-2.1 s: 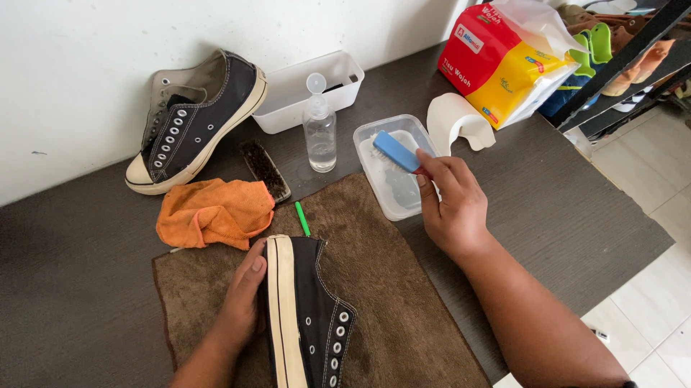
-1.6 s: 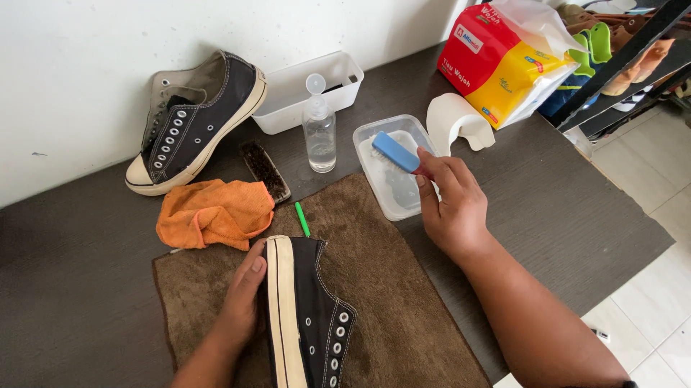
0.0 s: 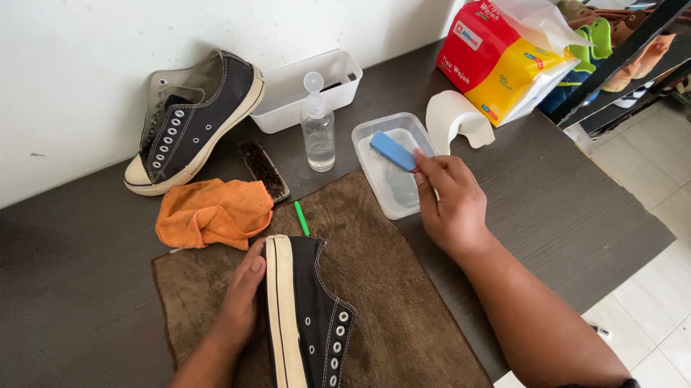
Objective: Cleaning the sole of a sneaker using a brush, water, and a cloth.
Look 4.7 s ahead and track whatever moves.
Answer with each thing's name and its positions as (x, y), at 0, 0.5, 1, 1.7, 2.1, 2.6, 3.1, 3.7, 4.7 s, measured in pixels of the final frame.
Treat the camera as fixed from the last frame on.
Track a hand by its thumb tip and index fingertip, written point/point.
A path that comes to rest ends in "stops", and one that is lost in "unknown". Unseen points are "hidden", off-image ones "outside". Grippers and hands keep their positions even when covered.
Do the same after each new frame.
right hand: (420, 173)/(418, 152) (424, 173)/(417, 162) (424, 173)/(425, 146) (424, 174)/(435, 140) (419, 173)/(415, 155) (425, 174)/(434, 140) (423, 173)/(418, 153) (425, 174)/(420, 155) (428, 173)/(427, 148)

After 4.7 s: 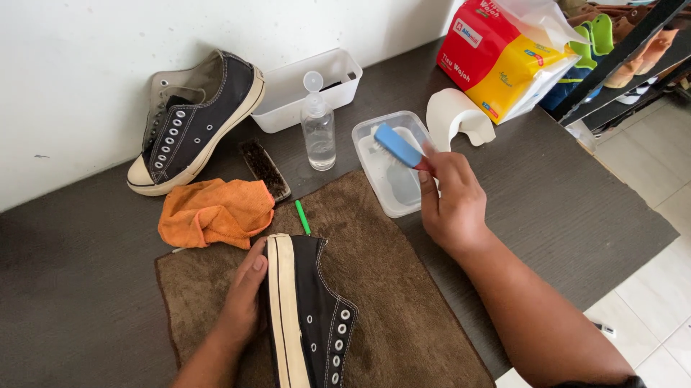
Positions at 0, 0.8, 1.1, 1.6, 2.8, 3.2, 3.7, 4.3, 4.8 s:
blue scrub brush with red handle: (410, 155) (409, 154) (409, 156) (411, 155) (411, 155) (404, 156) (410, 154) (435, 132) (427, 141)
left hand: (263, 259)/(276, 238) (265, 257)/(287, 241) (262, 259)/(270, 238) (266, 257)/(288, 246) (262, 258)/(276, 237) (263, 259)/(273, 238) (262, 259)/(267, 239) (265, 257)/(287, 240) (262, 259)/(283, 242)
right hand: (427, 171)/(426, 146) (428, 171)/(419, 165) (426, 171)/(421, 151) (425, 173)/(441, 136) (426, 173)/(449, 135) (422, 172)/(417, 151) (428, 170)/(428, 141) (456, 157)/(456, 126) (450, 163)/(443, 138)

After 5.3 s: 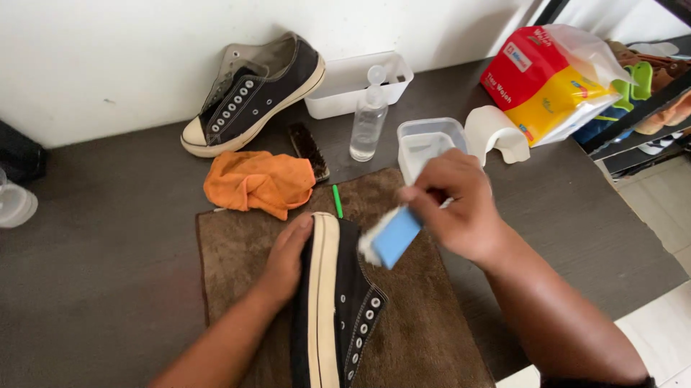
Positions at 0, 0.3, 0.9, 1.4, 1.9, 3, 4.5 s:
blue scrub brush with red handle: (402, 228) (348, 247) (337, 279) (343, 211) (328, 273) (316, 297) (318, 256)
black canvas sneaker with white sole: (333, 302) (332, 308) (329, 306) (335, 298) (329, 308) (321, 313) (324, 298)
left hand: (307, 216)/(328, 215) (320, 220)/(338, 226) (311, 219)/(332, 213) (316, 221)/(338, 221) (326, 240)/(327, 230) (325, 255)/(322, 247) (306, 221)/(327, 209)
right hand: (399, 187)/(415, 207) (319, 209)/(358, 204) (296, 247)/(320, 246) (322, 169)/(339, 180) (296, 237)/(310, 250) (275, 269)/(300, 260) (295, 215)/(312, 225)

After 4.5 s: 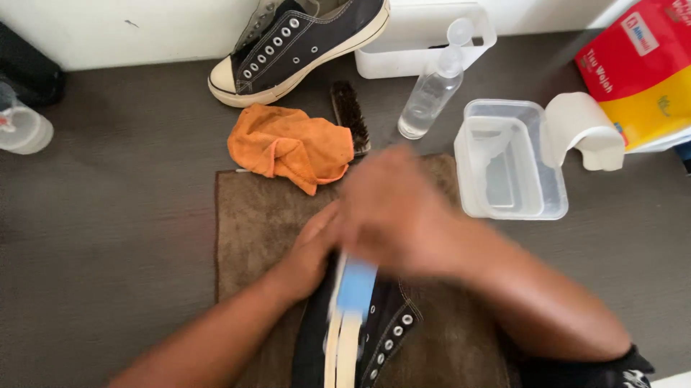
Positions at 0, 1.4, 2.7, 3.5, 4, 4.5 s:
blue scrub brush with red handle: (357, 277) (379, 267) (352, 341) (375, 249) (354, 306) (369, 271)
left hand: (345, 219)/(369, 204) (346, 217)/(368, 220) (352, 229)/(362, 224) (346, 216)/(367, 212) (347, 217)/(367, 220) (352, 226)/(369, 206)
right hand: (337, 220)/(355, 233) (353, 219)/(371, 233) (310, 290)/(341, 286) (350, 209)/(367, 224) (364, 229)/(373, 244) (347, 211)/(363, 234)

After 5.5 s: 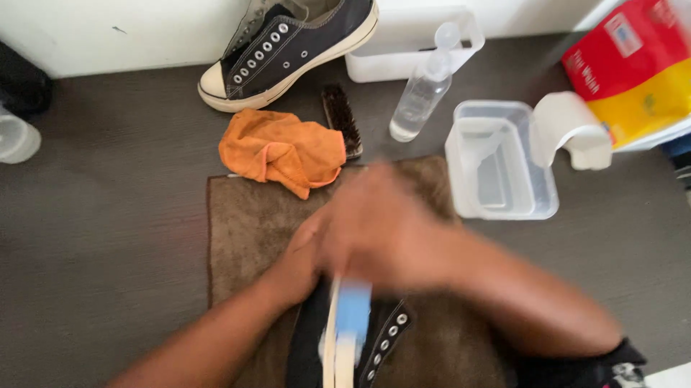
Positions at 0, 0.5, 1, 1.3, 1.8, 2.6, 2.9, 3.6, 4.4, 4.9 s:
blue scrub brush with red handle: (354, 300) (369, 238) (358, 324) (349, 345) (372, 237) (362, 260) (367, 240) (373, 244) (352, 337) (365, 262)
black canvas sneaker with white sole: (343, 313) (347, 309) (342, 316) (341, 330) (351, 312) (348, 313) (346, 309) (348, 308) (341, 323) (351, 315)
left hand: (340, 223)/(360, 217) (338, 222)/(361, 220) (343, 229)/(349, 234) (337, 223)/(356, 224) (340, 221)/(352, 233) (342, 225)/(356, 231) (339, 221)/(353, 230) (338, 219)/(353, 228) stops
right hand: (323, 250)/(341, 270) (357, 190)/(383, 205) (323, 268)/(349, 277) (345, 264)/(357, 275) (351, 196)/(374, 217) (347, 205)/(369, 230) (348, 193)/(374, 212) (370, 197)/(388, 216) (332, 260)/(339, 264) (339, 215)/(362, 234)

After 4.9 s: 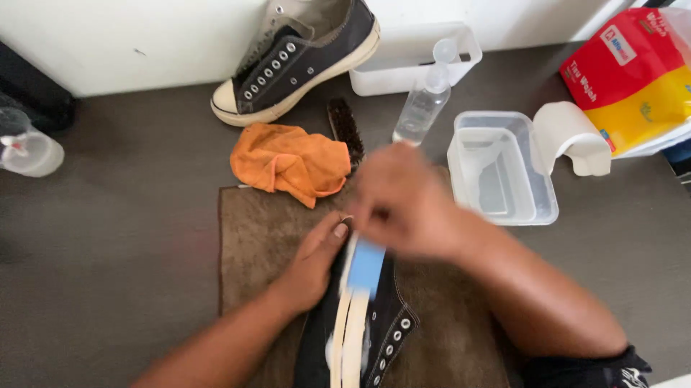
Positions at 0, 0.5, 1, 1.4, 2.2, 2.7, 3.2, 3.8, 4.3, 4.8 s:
blue scrub brush with red handle: (368, 259) (357, 279) (368, 294) (376, 266) (381, 235) (362, 322) (369, 259) (355, 331) (375, 223) (354, 292)
left hand: (343, 227)/(359, 227) (347, 228)/(357, 233) (349, 221)/(366, 226) (344, 223)/(364, 209) (339, 222)/(355, 229) (337, 221)/(353, 223) (334, 217)/(352, 220) (342, 223)/(351, 221) (338, 218)/(354, 229) (346, 230)/(357, 225)
right hand: (343, 214)/(365, 232) (337, 219)/(360, 240) (337, 253)/(355, 267) (351, 221)/(367, 232) (360, 190)/(381, 204) (331, 269)/(350, 284) (347, 215)/(365, 228) (324, 266)/(343, 273) (358, 182)/(379, 202) (335, 233)/(347, 242)

